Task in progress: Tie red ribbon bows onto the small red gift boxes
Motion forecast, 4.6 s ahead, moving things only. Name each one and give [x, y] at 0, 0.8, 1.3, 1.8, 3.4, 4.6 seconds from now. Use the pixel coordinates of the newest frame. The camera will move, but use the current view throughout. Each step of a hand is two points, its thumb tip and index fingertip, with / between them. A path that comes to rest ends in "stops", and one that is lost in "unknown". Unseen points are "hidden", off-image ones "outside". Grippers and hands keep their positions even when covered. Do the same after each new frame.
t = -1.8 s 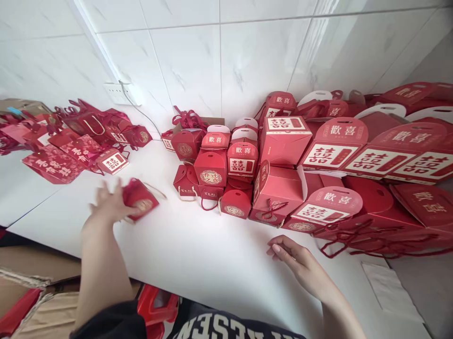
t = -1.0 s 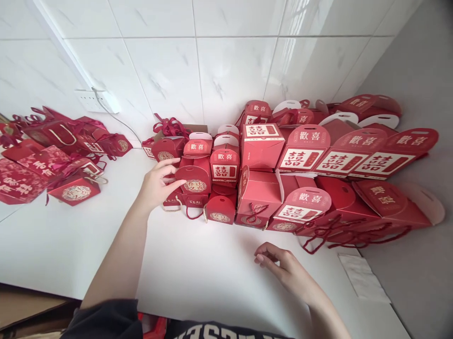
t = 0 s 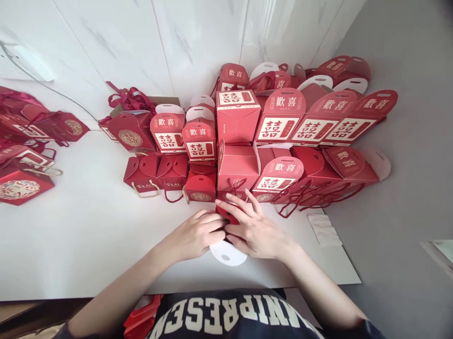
small red gift box with rounded top flaps: [229, 231] [229, 225] [224, 221] [221, 214] stops
left hand: [220, 236]/[223, 239] [213, 233]/[224, 231] [221, 233]/[225, 209] [223, 228]/[222, 195] unknown
right hand: [230, 236]/[228, 235] [232, 225]/[223, 199] [235, 220]/[224, 208] [235, 223]/[226, 209] [246, 214]/[239, 209] [278, 214]/[264, 197]

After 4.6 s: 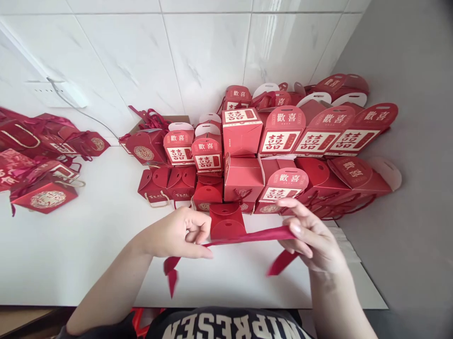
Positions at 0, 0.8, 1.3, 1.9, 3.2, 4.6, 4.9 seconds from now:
red satin ribbon: [241, 238] [232, 237] [230, 238] [233, 236] [247, 251] [239, 238] [239, 238]
left hand: [213, 251]/[196, 243] [226, 222]/[237, 216] [226, 221]/[237, 210] [225, 238]/[211, 245] [227, 222]/[233, 231] [215, 214]/[221, 205] [216, 212]/[221, 206]
right hand: [284, 224]/[270, 207] [237, 232]/[233, 214] [228, 236]/[232, 245] [242, 238]/[247, 253] [249, 239]/[247, 253] [232, 214]/[228, 224] [237, 214]/[231, 224]

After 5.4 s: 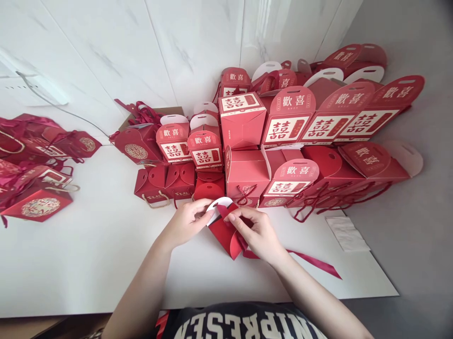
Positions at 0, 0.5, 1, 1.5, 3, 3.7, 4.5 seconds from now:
red satin ribbon: [243, 240] [245, 246] [245, 247] [213, 215] [219, 220] [227, 219] [227, 219]
left hand: [216, 210]/[220, 211] [215, 213]/[218, 196] [221, 209]/[221, 217] [151, 206]/[150, 203] [213, 216]/[216, 222] [206, 218]/[201, 227] [175, 214]/[193, 217]
right hand: [231, 215]/[228, 225] [226, 216]/[223, 224] [226, 219]/[224, 227] [253, 220]/[250, 216] [238, 228]/[244, 233] [241, 216]/[241, 213] [264, 185]/[272, 177]

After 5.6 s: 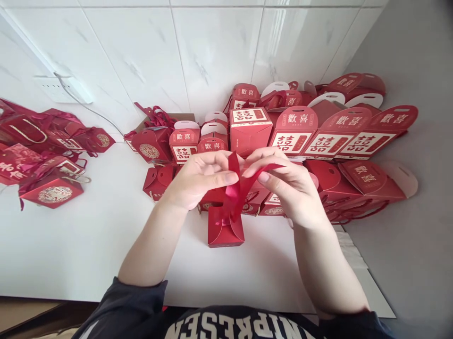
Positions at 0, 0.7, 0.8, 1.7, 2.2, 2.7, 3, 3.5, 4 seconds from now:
small red gift box with rounded top flaps: [226, 226] [226, 226] [226, 226] [227, 224] [226, 228] [229, 236] stops
red satin ribbon: [234, 193] [241, 186] [241, 186] [250, 188] [238, 187] [241, 193] [240, 194] [222, 200] [228, 219]
left hand: [240, 175]/[231, 179] [248, 182]/[234, 184] [248, 183]/[235, 184] [232, 225]/[229, 200] [233, 242]/[231, 211] [228, 237]/[232, 232] [233, 240]/[236, 234] [233, 237]/[236, 234] [236, 236]/[231, 239]
right hand: [258, 174]/[248, 179] [256, 173]/[261, 170] [253, 175]/[256, 174] [255, 182]/[261, 188] [241, 184]/[248, 189] [245, 183]/[254, 189] [243, 187]/[252, 193] [235, 198]/[228, 182] [240, 230]/[234, 226]

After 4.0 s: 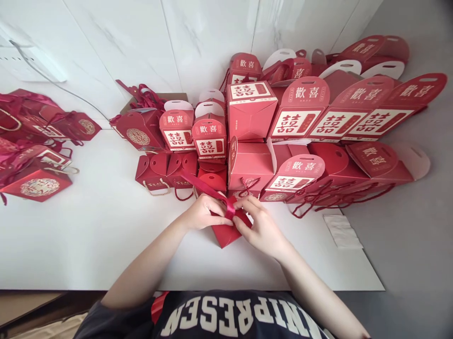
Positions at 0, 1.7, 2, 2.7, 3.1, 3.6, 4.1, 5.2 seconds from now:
small red gift box with rounded top flaps: [231, 224] [234, 229] [235, 226] [229, 230] [223, 234] [222, 234] [231, 234] [232, 228]
red satin ribbon: [226, 207] [232, 220] [235, 220] [234, 221] [226, 224] [225, 232] [233, 231] [235, 232]
left hand: [234, 224]/[230, 227] [239, 223]/[227, 229] [234, 227]/[223, 230] [232, 225]/[223, 230] [231, 232]/[223, 235] [229, 228]/[226, 229] [220, 226]/[223, 228] [223, 223]/[226, 227]
right hand: [238, 218]/[233, 214] [174, 252]/[176, 257] [178, 300]/[177, 279] [235, 217]/[240, 218] [235, 216]/[239, 220] [237, 244]/[238, 245] [237, 219]/[232, 218] [239, 219]/[238, 218]

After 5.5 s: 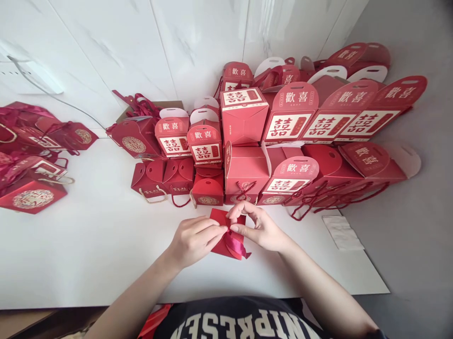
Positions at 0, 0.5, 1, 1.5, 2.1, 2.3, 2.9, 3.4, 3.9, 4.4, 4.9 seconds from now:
red satin ribbon: [233, 239] [233, 240] [235, 235] [232, 226] [241, 233] [240, 234] [234, 230] [231, 229] [231, 230] [233, 235] [231, 229]
left hand: [221, 229]/[225, 232] [220, 228]/[224, 232] [222, 227]/[224, 231] [222, 226]/[226, 230] [224, 229]/[229, 231] [224, 229]/[229, 231] [224, 237]/[214, 244] [214, 231]/[200, 242] [222, 235]/[209, 249] [222, 236]/[206, 250] [215, 230]/[203, 243]
right hand: [233, 227]/[233, 221] [235, 230]/[235, 224] [240, 224]/[241, 225] [259, 214]/[252, 215] [258, 220]/[255, 228] [242, 218]/[249, 235] [239, 229]/[248, 232] [244, 224]/[258, 228] [245, 234]/[256, 238] [247, 218]/[256, 233] [248, 227]/[260, 239]

